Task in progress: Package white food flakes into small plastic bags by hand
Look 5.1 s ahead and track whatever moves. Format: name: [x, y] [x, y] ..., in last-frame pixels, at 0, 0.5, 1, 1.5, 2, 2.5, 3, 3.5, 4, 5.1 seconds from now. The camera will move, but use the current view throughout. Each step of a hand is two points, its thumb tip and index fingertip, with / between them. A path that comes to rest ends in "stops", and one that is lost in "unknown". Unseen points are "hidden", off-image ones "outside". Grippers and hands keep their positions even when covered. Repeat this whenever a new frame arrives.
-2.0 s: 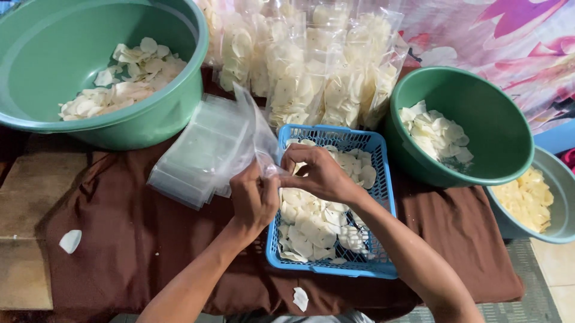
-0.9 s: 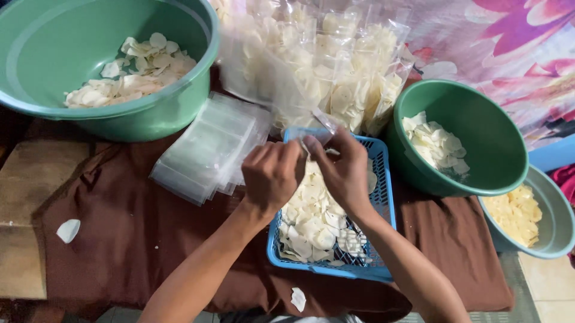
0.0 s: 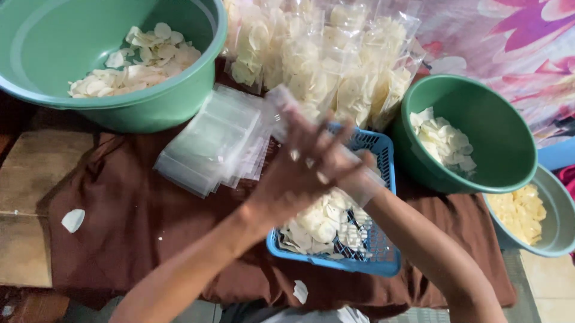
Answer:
clear plastic zip bag: [322, 144] [288, 141] [297, 168] [258, 157] [262, 155] [263, 155] [265, 155] [269, 155] stops
left hand: [319, 149]/[374, 161] [316, 150]/[290, 141] [287, 203]/[299, 124] [287, 191]/[267, 150] [288, 197]/[247, 135] [288, 199]/[251, 135] [291, 190]/[251, 140] [291, 190]/[250, 137] [292, 191]/[253, 138] [288, 186]/[253, 141]
right hand: [323, 135]/[306, 112] [327, 189]/[310, 146] [306, 211]/[296, 209] [298, 196]/[296, 156] [333, 156]/[326, 152] [316, 174]/[310, 181] [329, 182]/[330, 165] [353, 161]/[338, 142] [321, 159]/[316, 157] [310, 179]/[305, 180]

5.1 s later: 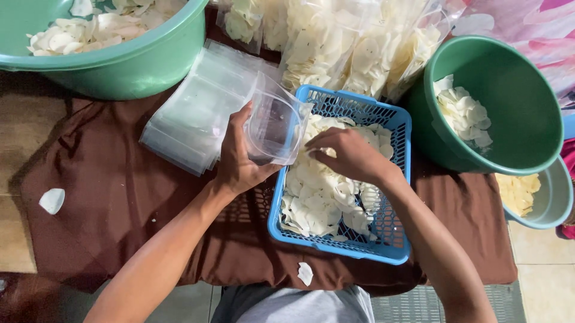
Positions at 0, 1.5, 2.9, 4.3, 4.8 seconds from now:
clear plastic zip bag: [274, 126] [277, 128] [283, 119] [284, 123] [287, 121]
pinch of white food flakes: hidden hidden [319, 152] [312, 127] hidden
right hand: [314, 153]/[308, 154] [314, 167]/[311, 148] [326, 153]/[321, 152] [311, 126]/[325, 98] [328, 232]/[300, 194]

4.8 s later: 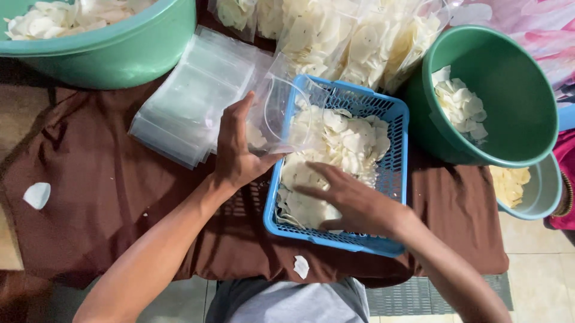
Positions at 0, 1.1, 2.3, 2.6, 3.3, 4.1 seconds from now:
right hand: [324, 225]/[296, 187] [362, 151]/[360, 131] [328, 158]/[321, 144] [321, 133]/[320, 115] [318, 102]/[316, 90] [390, 141]/[387, 135]

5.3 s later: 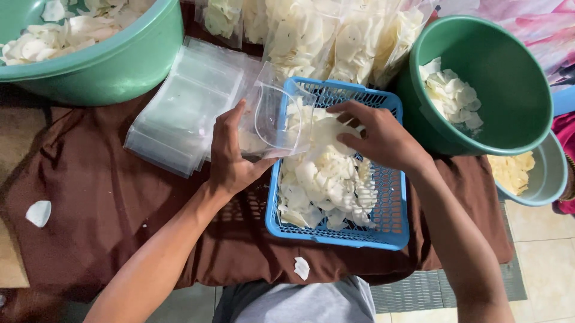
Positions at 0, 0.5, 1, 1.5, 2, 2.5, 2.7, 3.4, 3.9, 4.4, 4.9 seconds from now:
clear plastic zip bag: [274, 117] [276, 118] [271, 119] [272, 119] [251, 125] [263, 112] [263, 112] [268, 114] [268, 114] [264, 124] [260, 141]
pinch of white food flakes: [340, 133] [321, 133] [325, 125] [305, 121] hidden hidden hidden hidden hidden hidden hidden
left hand: [288, 153]/[245, 101] [286, 152]/[243, 103] [284, 153]/[243, 103] [281, 154]/[244, 106] [273, 148]/[214, 108] [283, 156]/[232, 104] [283, 156]/[234, 105] [284, 157]/[239, 107] [285, 156]/[238, 108] [279, 149]/[238, 110] [278, 156]/[229, 121]
right hand: [341, 138]/[331, 107] [321, 128]/[317, 125] [323, 118]/[321, 111] [308, 104]/[302, 90] [333, 72]/[331, 71] [313, 149]/[313, 133] [317, 121]/[313, 117] [324, 136]/[322, 133] [321, 107]/[328, 107] [276, 96]/[278, 89] [336, 152]/[333, 134]

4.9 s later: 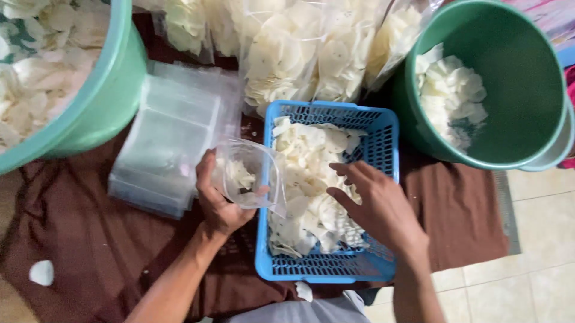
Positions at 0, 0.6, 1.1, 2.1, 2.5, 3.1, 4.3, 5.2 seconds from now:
clear plastic zip bag: [249, 176] [251, 181] [264, 193] [264, 186] [260, 187] [254, 176] [263, 179] [262, 177]
left hand: [270, 189]/[212, 157] [268, 194]/[216, 166] [274, 212]/[222, 178] [272, 211]/[223, 175] [274, 209]/[221, 174] [265, 192]/[214, 167] [268, 195]/[222, 168] [267, 195]/[222, 169]
right hand: [334, 193]/[332, 170] [311, 218]/[309, 196] [323, 200]/[332, 204] [314, 186]/[324, 182] [303, 209]/[320, 206] [350, 169]/[355, 152] [322, 184]/[330, 167] [320, 233]/[322, 216]

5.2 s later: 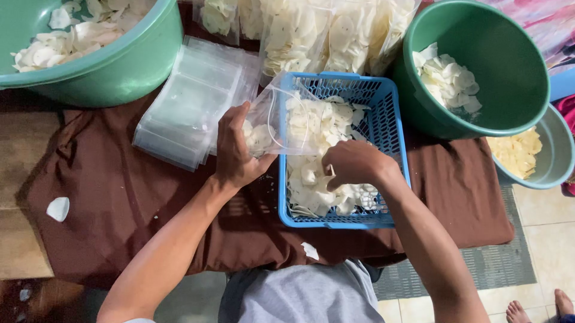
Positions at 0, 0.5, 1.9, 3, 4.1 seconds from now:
clear plastic zip bag: [280, 118] [279, 121] [282, 119] [262, 107] [277, 116]
pinch of white food flakes: hidden [322, 191] [351, 102] hidden hidden
right hand: [329, 187]/[329, 175] [330, 203]/[326, 187] [363, 90]/[367, 78] [313, 131]/[306, 112] [351, 98]/[361, 98]

